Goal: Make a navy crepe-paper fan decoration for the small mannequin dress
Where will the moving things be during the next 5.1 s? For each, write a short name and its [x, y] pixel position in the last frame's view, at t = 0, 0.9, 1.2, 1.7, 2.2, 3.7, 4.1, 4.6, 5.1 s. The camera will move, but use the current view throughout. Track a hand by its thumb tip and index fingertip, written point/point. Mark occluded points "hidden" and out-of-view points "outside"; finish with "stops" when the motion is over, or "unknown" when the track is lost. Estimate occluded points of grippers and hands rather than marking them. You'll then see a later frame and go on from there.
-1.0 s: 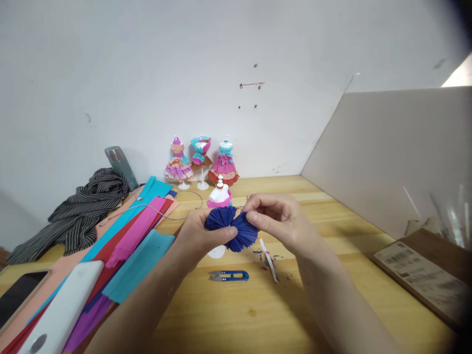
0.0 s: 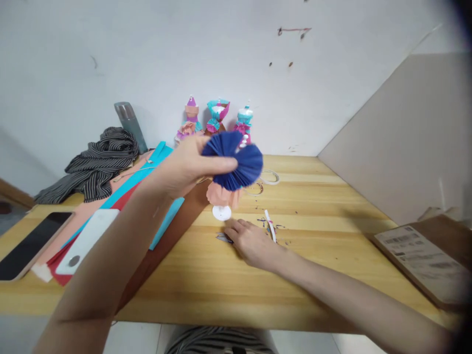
navy pleated crepe-paper fan: [233, 161] [246, 250] [250, 251] [243, 246] [246, 245] [254, 246] [254, 245] [257, 248] [258, 249]
blue-handled thread snips: [234, 237] [313, 256] [308, 255] [307, 252] [307, 247] [288, 249] stops
left hand: [241, 167]/[240, 160] [261, 262]/[261, 263] [265, 264]/[268, 266] [259, 257]/[258, 256] [261, 255]/[257, 254] [261, 258]/[268, 260] [265, 257]/[269, 256] [272, 263]/[273, 260] [272, 265]/[273, 260]

